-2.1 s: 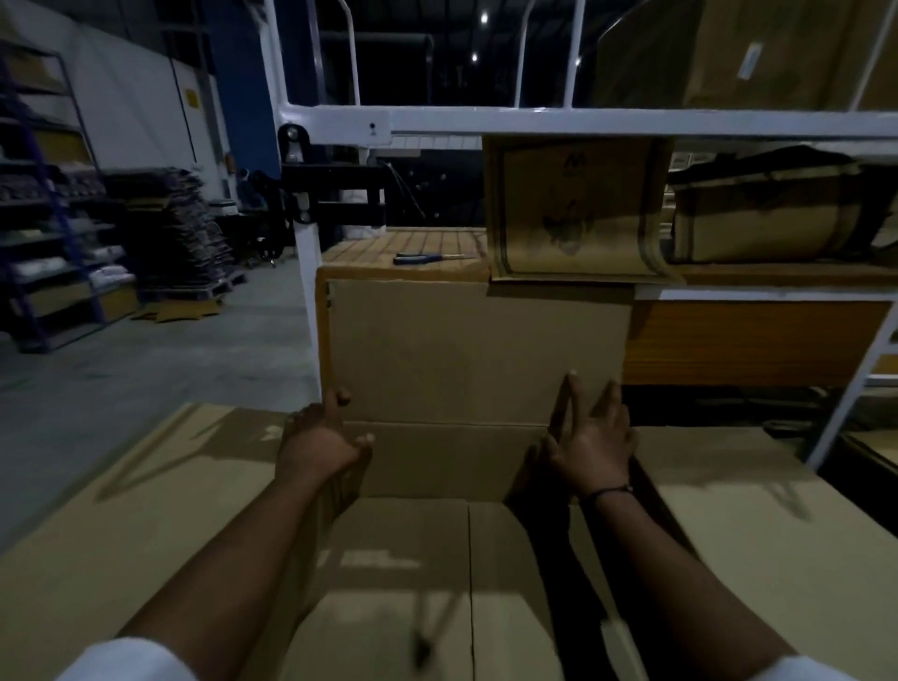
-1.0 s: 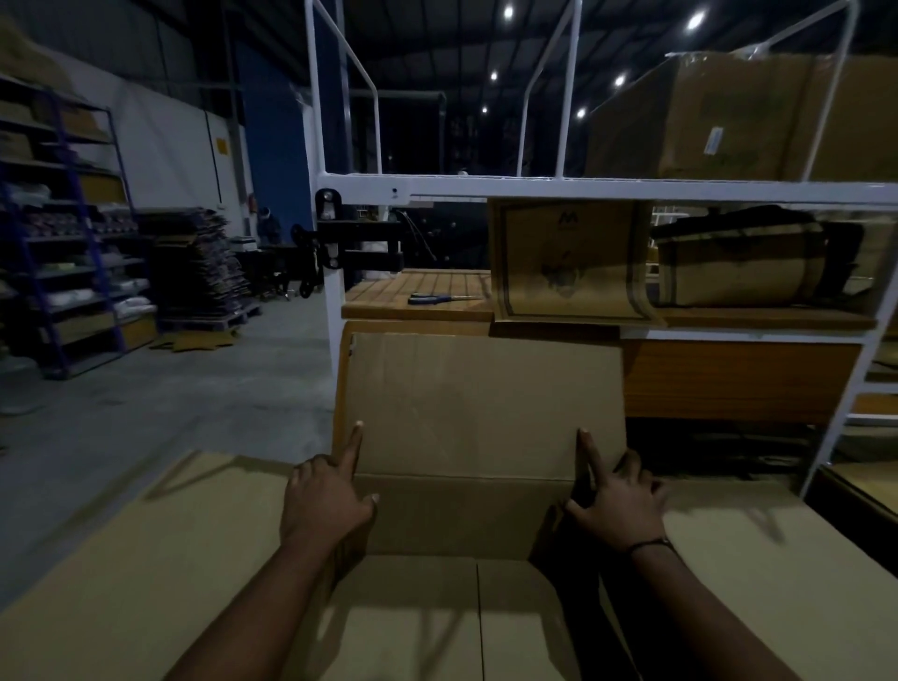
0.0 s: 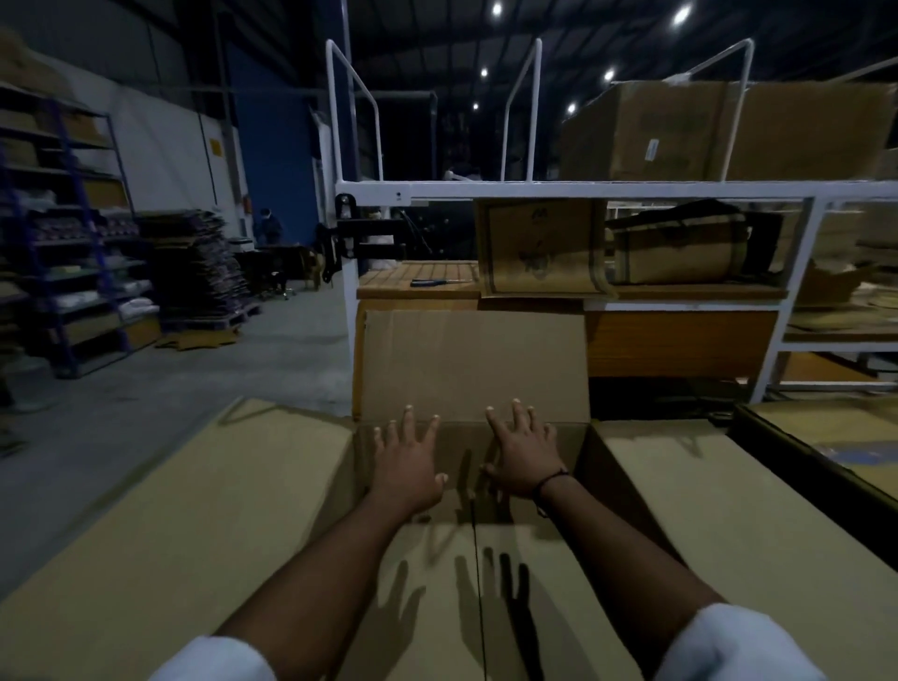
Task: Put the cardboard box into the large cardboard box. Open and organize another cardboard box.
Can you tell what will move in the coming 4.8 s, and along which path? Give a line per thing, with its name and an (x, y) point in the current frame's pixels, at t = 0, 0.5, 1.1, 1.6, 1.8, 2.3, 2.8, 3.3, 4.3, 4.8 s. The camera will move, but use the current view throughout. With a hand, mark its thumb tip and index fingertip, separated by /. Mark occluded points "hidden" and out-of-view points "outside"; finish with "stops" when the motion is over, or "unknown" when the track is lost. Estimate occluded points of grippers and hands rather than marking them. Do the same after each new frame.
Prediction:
yellow cardboard box with brown tape: (828, 470) (828, 470) (828, 470) outside outside outside outside outside outside outside
left hand: (447, 473)/(433, 410) (606, 529)/(570, 464) outside/(896, 511) outside outside outside outside outside outside outside
right hand: (479, 465)/(490, 404) (627, 519)/(632, 447) outside outside outside outside outside outside outside outside

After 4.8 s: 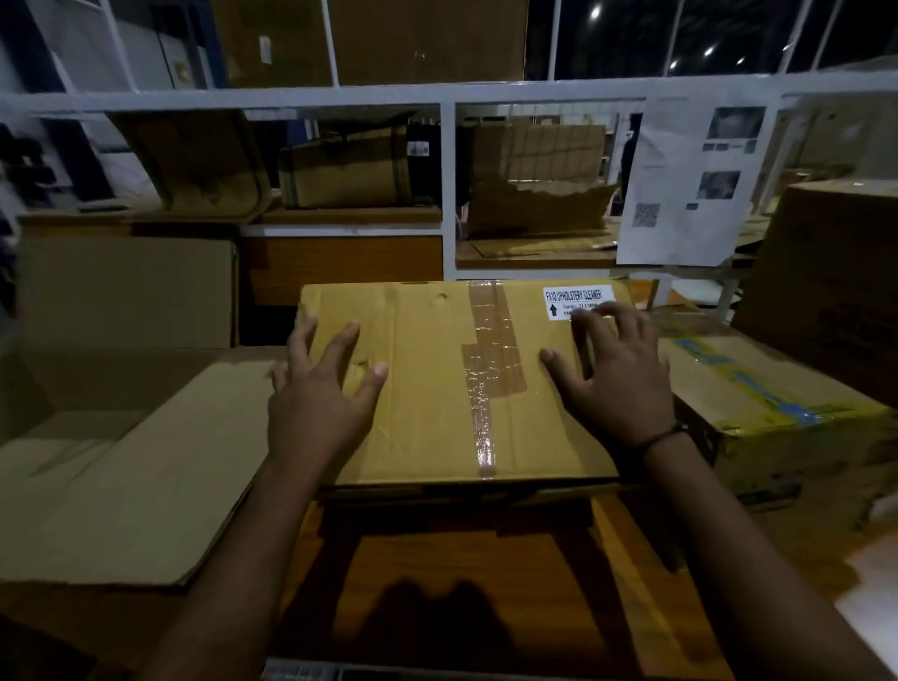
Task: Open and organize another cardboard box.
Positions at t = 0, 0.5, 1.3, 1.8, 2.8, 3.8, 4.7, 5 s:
yellow cardboard box with brown tape: (463, 400) (461, 395) (459, 430) (456, 434) (453, 443) (456, 444) (447, 427) (460, 434)
left hand: (380, 366)/(352, 324) (352, 384)/(313, 347) (355, 439)/(285, 387) (386, 374)/(355, 337) (429, 397)/(413, 366) (432, 394)/(424, 355) (437, 453)/(433, 435) (440, 491)/(430, 409)
right hand: (547, 349)/(577, 315) (549, 426)/(592, 373) (551, 458)/(616, 402) (520, 368)/(554, 333) (555, 375)/(570, 339) (436, 406)/(456, 358) (436, 463)/(438, 481) (448, 475)/(449, 415)

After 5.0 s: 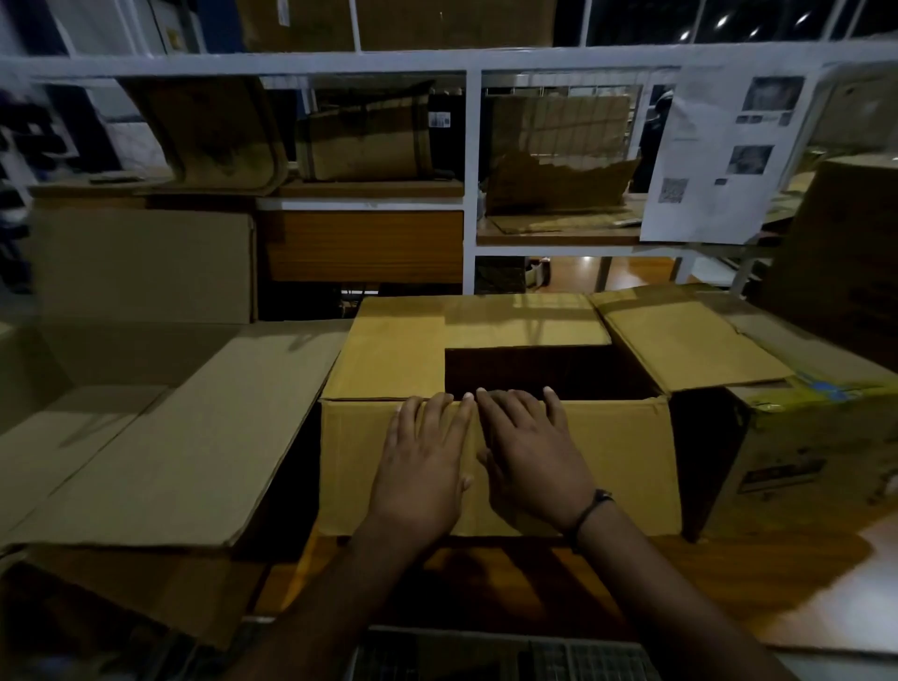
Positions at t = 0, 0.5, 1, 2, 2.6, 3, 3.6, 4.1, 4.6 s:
yellow cardboard box with brown tape: (498, 407) (498, 405) (490, 408) (495, 432) (472, 397) (463, 396) (466, 408) (473, 410) (481, 413)
left hand: (474, 463)/(465, 383) (467, 452)/(447, 383) (385, 393)/(327, 370) (456, 401)/(446, 364) (438, 343)/(429, 295) (434, 345)/(424, 295) (440, 343)/(427, 290) (436, 350)/(431, 298) (463, 367)/(459, 360)
right hand: (481, 448)/(481, 389) (480, 439)/(478, 402) (483, 441)/(478, 403) (500, 415)/(498, 397) (479, 322)/(477, 295) (486, 337)/(484, 294) (483, 344)/(488, 291) (490, 354)/(488, 303) (491, 343)/(487, 308)

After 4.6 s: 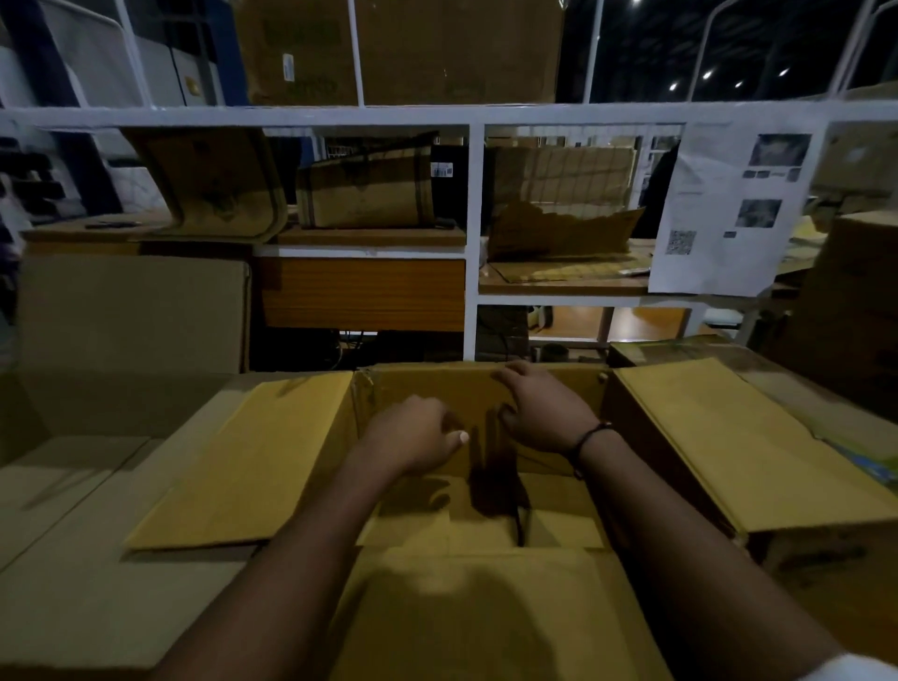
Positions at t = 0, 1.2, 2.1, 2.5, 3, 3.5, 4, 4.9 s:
yellow cardboard box with brown tape: (484, 484) (493, 460) (486, 488) (491, 473) (487, 463) (487, 464) (491, 464) (517, 311)
left hand: (464, 433)/(460, 423) (456, 440)/(449, 449) (402, 420)/(408, 394) (442, 459)/(431, 401) (417, 480)/(404, 434) (413, 500)/(380, 434) (413, 501)/(380, 433) (403, 301)/(365, 209)
right hand: (495, 406)/(490, 367) (492, 461)/(499, 466) (549, 469)/(586, 442) (503, 427)/(531, 360) (545, 476)/(569, 443) (561, 503)/(603, 441) (568, 502)/(608, 446) (622, 307)/(695, 235)

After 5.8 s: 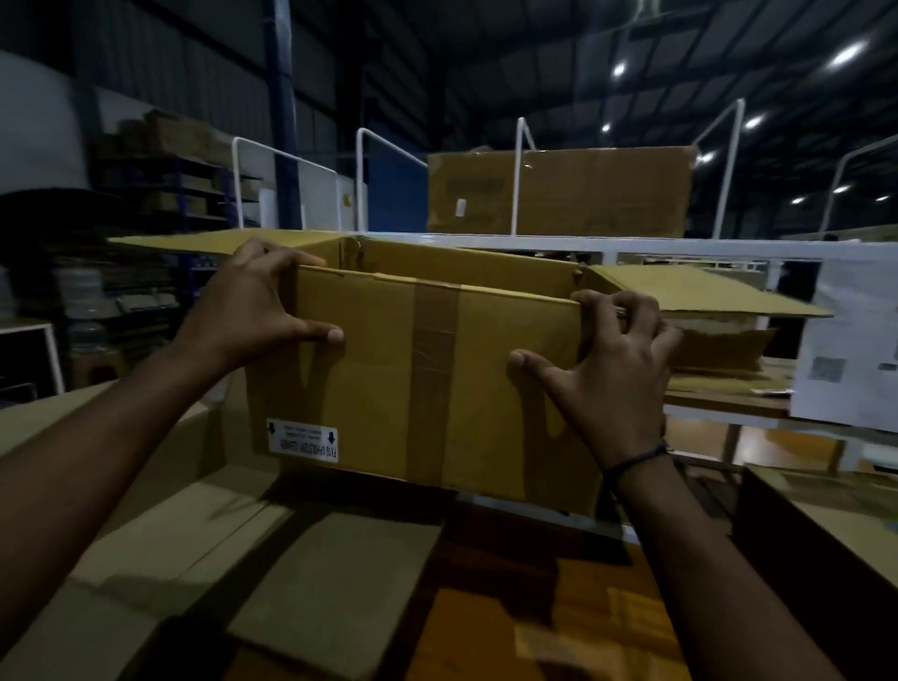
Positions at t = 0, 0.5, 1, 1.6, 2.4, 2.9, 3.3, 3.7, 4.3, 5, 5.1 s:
yellow cardboard box with brown tape: (435, 365) (240, 378) (192, 394) (80, 417) (102, 470) (133, 468) (128, 467) (22, 462) (70, 478) stops
left hand: (337, 335)/(318, 256) (160, 352)/(152, 284) (119, 367)/(113, 306) (27, 396)/(33, 337) (38, 492)/(47, 445) (122, 433)/(147, 427) (126, 429)/(161, 396) (16, 357)/(30, 368) (18, 511)/(82, 459) (49, 461)/(39, 484) (46, 461)/(32, 485)
right hand: (518, 355)/(581, 297) (303, 373)/(362, 328) (253, 386)/(308, 340) (117, 412)/(176, 364) (125, 527)/(185, 484) (122, 481)/(163, 465) (119, 470)/(174, 416) (55, 386)/(106, 368) (57, 482)/(91, 492) (59, 474)/(84, 492) (40, 480)/(68, 489)

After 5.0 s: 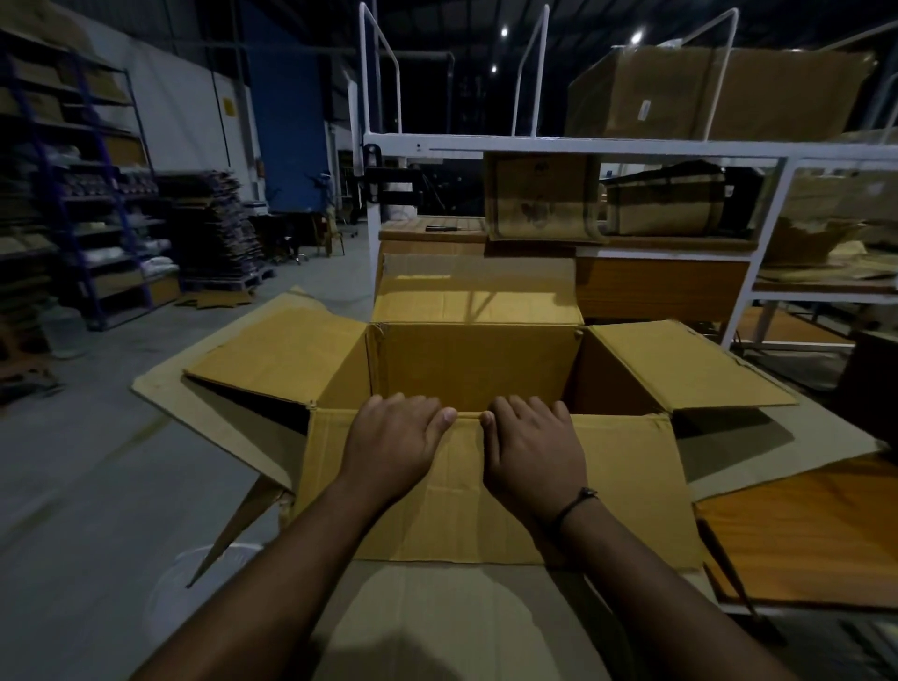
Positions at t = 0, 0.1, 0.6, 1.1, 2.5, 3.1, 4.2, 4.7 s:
yellow cardboard box with brown tape: (480, 414) (481, 415) (483, 411) (483, 414) (476, 417) (470, 403) (475, 385) (475, 403)
left hand: (447, 403)/(431, 430) (445, 404)/(433, 432) (430, 411)/(420, 426) (419, 415)/(402, 425) (407, 408)/(367, 413) (455, 324)/(426, 316) (459, 343)/(457, 300) (455, 363)/(448, 343)
right hand: (488, 412)/(494, 428) (469, 422)/(474, 429) (472, 422)/(483, 431) (505, 425)/(523, 433) (568, 405)/(616, 397) (499, 353)/(519, 325) (473, 340)/(495, 315) (467, 368)/(483, 349)

